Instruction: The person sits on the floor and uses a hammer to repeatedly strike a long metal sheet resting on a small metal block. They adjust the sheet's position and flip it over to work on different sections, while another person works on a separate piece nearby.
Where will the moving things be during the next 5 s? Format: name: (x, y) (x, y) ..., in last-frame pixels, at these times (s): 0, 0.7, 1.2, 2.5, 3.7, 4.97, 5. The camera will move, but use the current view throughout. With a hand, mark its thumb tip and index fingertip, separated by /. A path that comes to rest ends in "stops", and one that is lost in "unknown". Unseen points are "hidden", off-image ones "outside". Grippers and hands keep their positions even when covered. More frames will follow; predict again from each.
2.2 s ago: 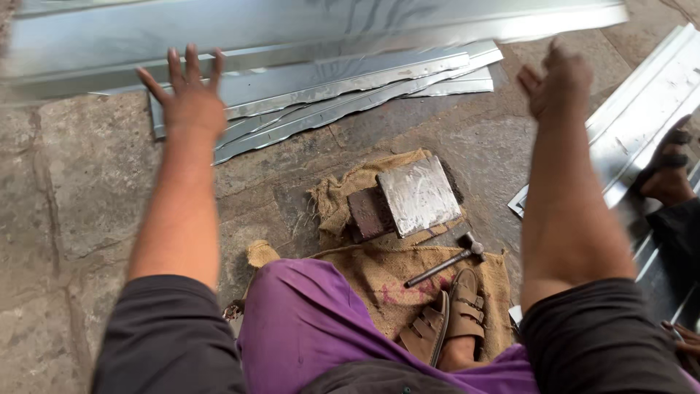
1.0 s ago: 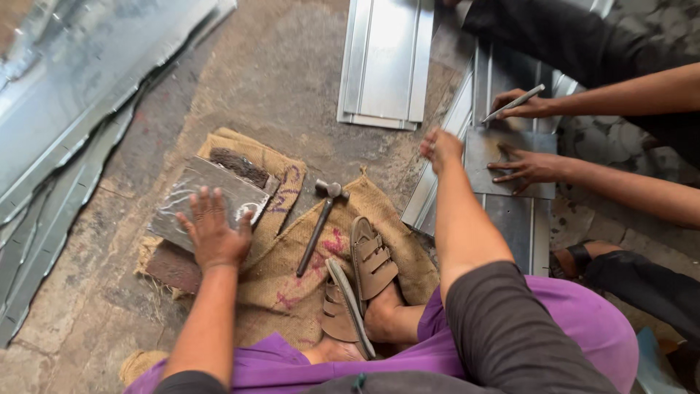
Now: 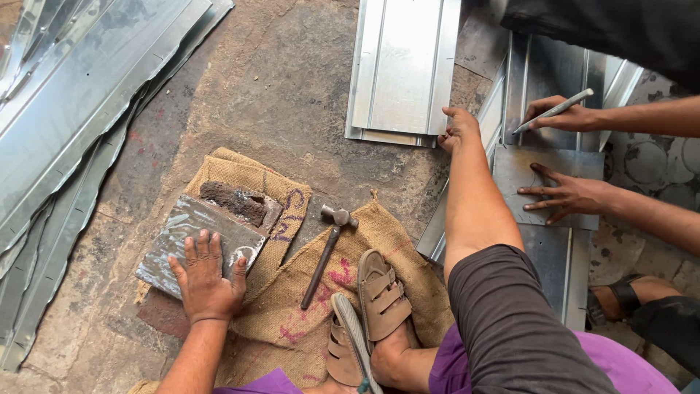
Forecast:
long shiny ribbed metal sheet: (408, 49) (388, 22) (313, 67) (215, 177) (225, 145) (237, 129) (238, 130)
hammer: (327, 252) (327, 252) (327, 252) (327, 252) (327, 252) (356, 226) (357, 219)
left hand: (242, 259)/(215, 234) (248, 252)/(219, 223) (231, 215)/(228, 211) (147, 308)/(159, 315) (124, 299)/(137, 310) (128, 296)/(132, 311) (128, 295)/(131, 312)
right hand: (444, 105)/(447, 110) (404, 121)/(407, 122) (341, 190)/(344, 189) (360, 275)/(361, 253) (338, 265)/(338, 249) (347, 210)/(349, 210) (349, 208)/(350, 207)

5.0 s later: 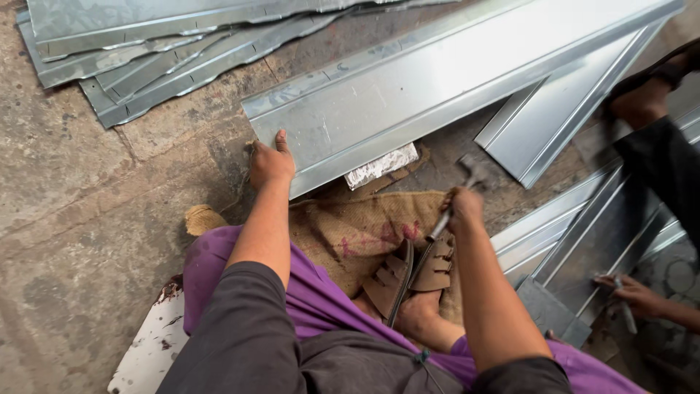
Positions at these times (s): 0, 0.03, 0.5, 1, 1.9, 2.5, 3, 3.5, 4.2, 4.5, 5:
hammer: (457, 200) (468, 194) (499, 191) (574, 183) (438, 197) (432, 187) (542, 257) (525, 215) (431, 206) (434, 174) (428, 167)
right hand: (457, 186)/(456, 188) (465, 184)/(464, 184) (526, 192)/(536, 180) (525, 178)/(535, 172) (431, 199)/(431, 188) (415, 195)/(416, 194) (473, 202)/(482, 200) (463, 196)/(467, 200) (403, 203)/(413, 192) (412, 195)/(414, 191) (416, 192)/(417, 188)

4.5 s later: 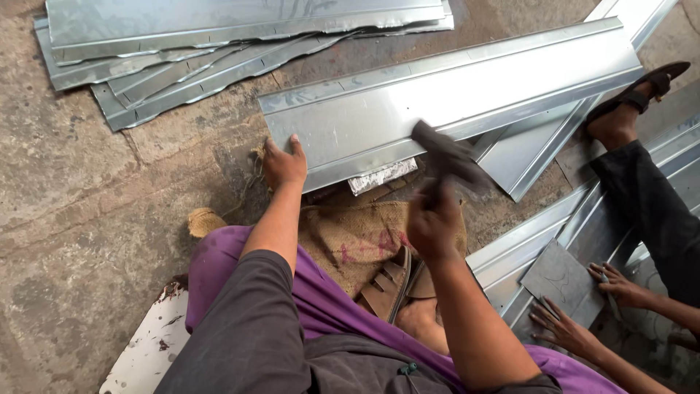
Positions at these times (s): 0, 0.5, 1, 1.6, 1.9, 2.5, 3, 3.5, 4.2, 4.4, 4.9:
long shiny ribbed metal sheet: (457, 96) (458, 99) (460, 94) (455, 113) (462, 126) (470, 114) (479, 128) stops
hammer: (442, 181) (432, 175) (410, 192) (431, 186) (469, 194) (464, 183) (572, 239) (540, 131) (546, 210) (403, 164) (567, 256)
left hand: (294, 138)/(271, 142) (295, 136)/(272, 141) (295, 136)/(272, 143) (322, 170)/(301, 171) (333, 201)/(301, 202) (339, 153)/(308, 132) (349, 155)/(318, 126) stops
right hand: (419, 201)/(422, 196) (420, 199)/(421, 195) (397, 213)/(402, 204) (426, 209)/(429, 207) (453, 210)/(453, 211) (453, 202)/(455, 203) (525, 234)/(531, 203) (475, 170)/(466, 173) (461, 192)/(467, 180) (397, 183)/(402, 173) (448, 173)/(451, 166)

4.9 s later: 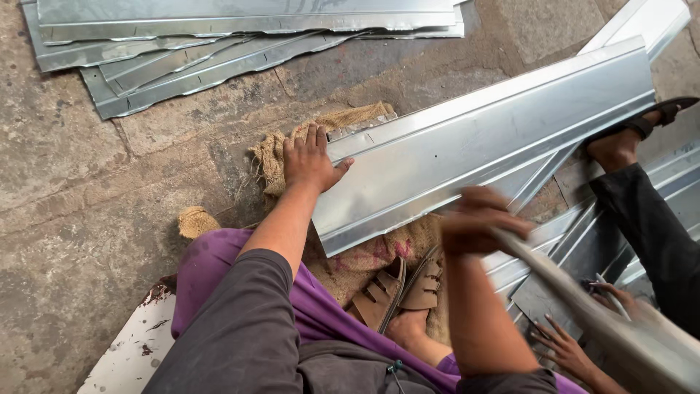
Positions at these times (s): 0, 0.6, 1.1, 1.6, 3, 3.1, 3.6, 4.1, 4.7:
long shiny ribbed metal sheet: (485, 140) (485, 141) (486, 138) (489, 144) (493, 143) (494, 138) (497, 143) (495, 146) (495, 156)
hammer: (563, 285) (571, 296) (546, 223) (498, 133) (426, 177) (391, 148) (397, 156) (402, 147) (388, 168)
right hand: (449, 187)/(453, 181) (458, 196)/(465, 184) (472, 191)/(473, 192) (452, 177)/(451, 179) (408, 194)/(412, 185) (401, 189)/(405, 179) (411, 190)/(417, 183) (414, 193)/(418, 183) (393, 208)/(398, 200)

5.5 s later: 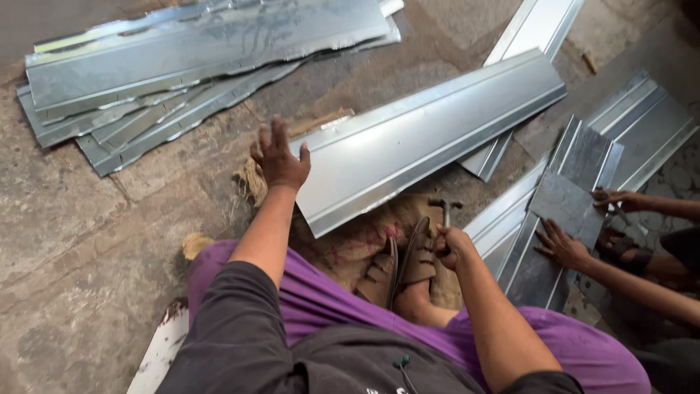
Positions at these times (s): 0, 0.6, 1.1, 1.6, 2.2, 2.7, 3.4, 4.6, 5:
long shiny ribbed metal sheet: (432, 134) (437, 131) (374, 129) (380, 117) (379, 110) stops
hammer: (446, 222) (419, 230) (415, 230) (412, 229) (412, 213) (592, 236) (532, 231) (530, 235) (418, 144)
left hand: (302, 147)/(283, 125) (286, 169)/(287, 176) (171, 155)/(171, 165) (202, 180)/(175, 168) (268, 223)/(258, 171) (262, 215)/(260, 167) (261, 217)/(259, 168) (252, 212)/(254, 166) (254, 212)/(252, 168)
right hand: (438, 224)/(440, 231) (415, 239)/(418, 248) (409, 243)/(410, 250) (407, 245)/(407, 252) (404, 228)/(408, 236) (518, 191)/(529, 194) (448, 189)/(452, 195) (446, 191)/(451, 194) (416, 187)/(417, 184)

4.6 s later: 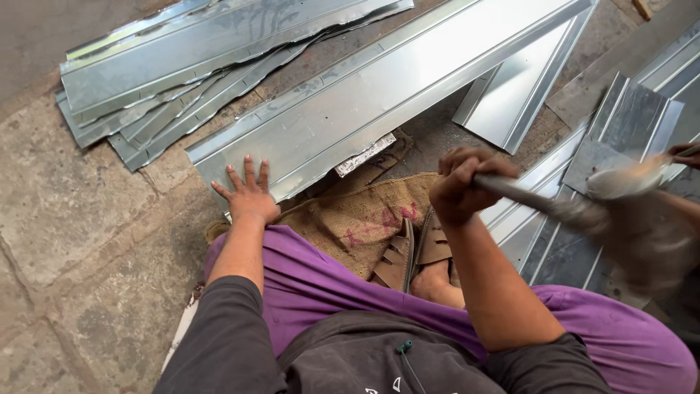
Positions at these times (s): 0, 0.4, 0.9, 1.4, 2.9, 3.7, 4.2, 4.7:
long shiny ribbed metal sheet: (385, 88) (385, 85) (386, 86) (388, 89) (384, 84) (381, 101) (357, 113) (376, 102)
hammer: (547, 205) (423, 116) (401, 145) (389, 163) (387, 164) (415, 206) (411, 219) (408, 216)
left hand: (266, 202)/(263, 157) (266, 201)/(261, 159) (267, 200)/(261, 158) (270, 198)/(261, 159) (265, 193)/(255, 157) (254, 182)/(257, 148) (204, 190)/(219, 153) (248, 218)/(230, 169)
right hand: (450, 164)/(455, 166) (425, 162)/(426, 159) (412, 181)/(414, 171) (402, 192)/(405, 184) (404, 195)/(407, 182) (415, 227)/(418, 227) (409, 231)/(413, 239) (408, 232)/(410, 237)

